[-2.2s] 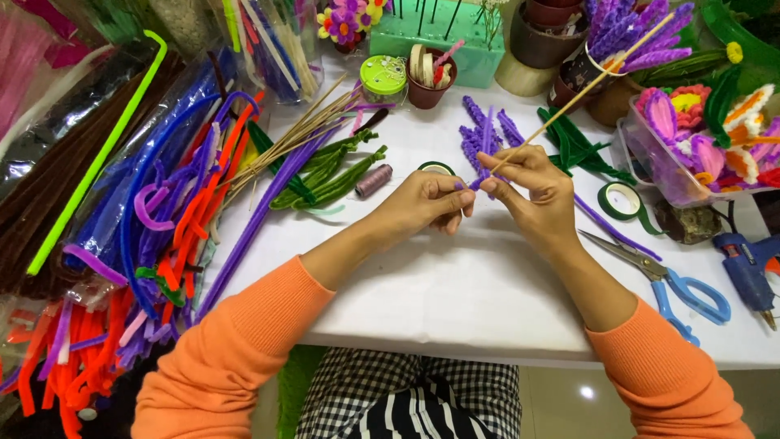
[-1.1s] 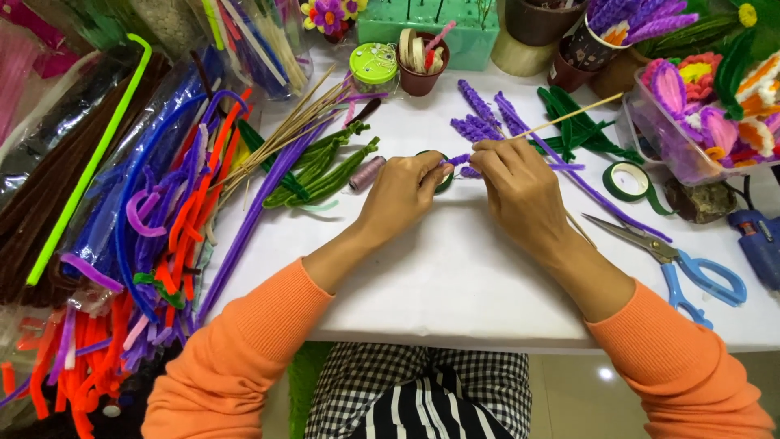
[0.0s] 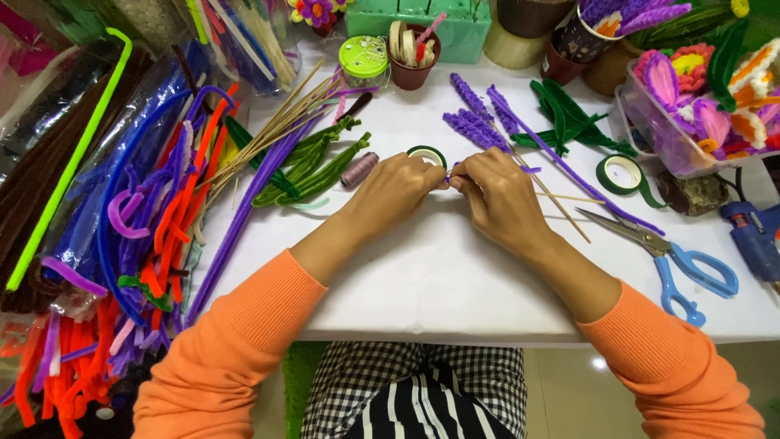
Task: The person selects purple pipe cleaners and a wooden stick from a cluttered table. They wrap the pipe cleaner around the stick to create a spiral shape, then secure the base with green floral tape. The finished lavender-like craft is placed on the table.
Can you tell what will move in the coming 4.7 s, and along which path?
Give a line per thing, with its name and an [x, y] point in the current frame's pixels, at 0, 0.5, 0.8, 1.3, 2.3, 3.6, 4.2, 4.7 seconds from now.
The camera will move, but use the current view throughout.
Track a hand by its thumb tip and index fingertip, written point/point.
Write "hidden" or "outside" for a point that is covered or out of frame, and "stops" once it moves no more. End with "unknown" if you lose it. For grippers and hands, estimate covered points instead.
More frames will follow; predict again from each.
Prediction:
thin wooden stick: [524, 191] [537, 188] [544, 176] [545, 111] [537, 128] [527, 179] [522, 190] [536, 173]
purple pipe cleaner: [452, 178] [455, 174] [457, 169] [455, 142] [451, 158] [454, 173] stops
left hand: [435, 180]/[440, 179] [439, 183]/[459, 177] [441, 174]/[450, 182] [438, 154]/[450, 156] [441, 161]/[443, 167] [442, 177]/[441, 190] [445, 170]/[437, 175] [442, 170]/[436, 194]
right hand: [454, 178]/[456, 180] [458, 173]/[464, 167] [463, 165]/[469, 171] [482, 153]/[480, 147] [461, 162]/[467, 163] [464, 170]/[464, 173] [468, 172]/[468, 172] [466, 168]/[473, 168]

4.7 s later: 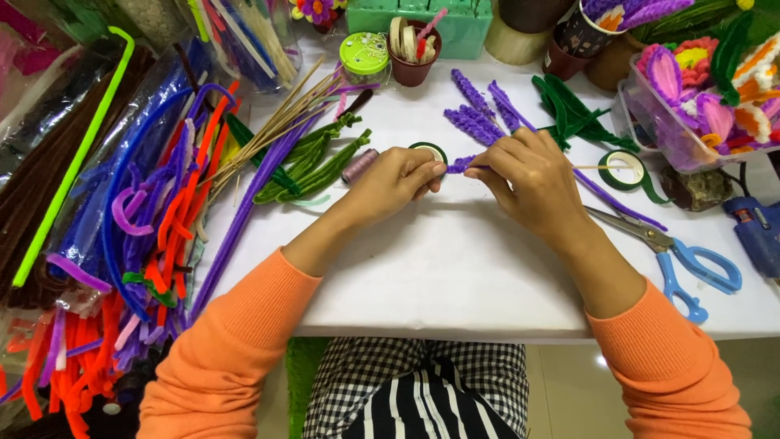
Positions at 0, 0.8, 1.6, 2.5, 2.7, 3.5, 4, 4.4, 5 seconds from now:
thin wooden stick: [539, 168] [544, 177] [520, 188] [505, 122] [556, 70] [588, 140] [551, 136] [540, 139] [534, 132]
purple pipe cleaner: [458, 167] [452, 171] [458, 177] [446, 138] [449, 124] [469, 152] [457, 150] stops
left hand: [444, 165]/[438, 190] [443, 167]/[444, 187] [438, 173]/[445, 177] [431, 147]/[431, 165] [433, 140]/[437, 161] [452, 157]/[452, 173] [442, 153]/[442, 163] [444, 160]/[444, 170] [439, 158]/[437, 167]
right hand: [468, 164]/[475, 164] [460, 169]/[463, 169] [460, 173]/[457, 175] [514, 131]/[559, 96] [503, 138]/[498, 151] [464, 163]/[462, 139] [471, 152]/[477, 135] [464, 154]/[468, 152] [464, 160]/[465, 158]

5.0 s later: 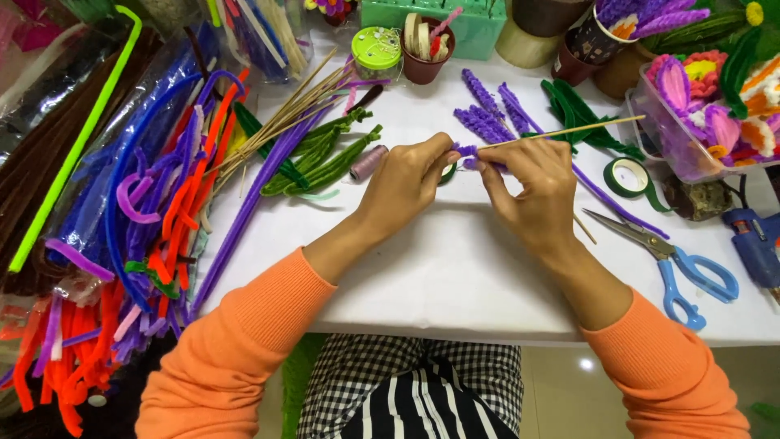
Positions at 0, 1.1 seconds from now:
thin wooden stick: [548, 134] [549, 163]

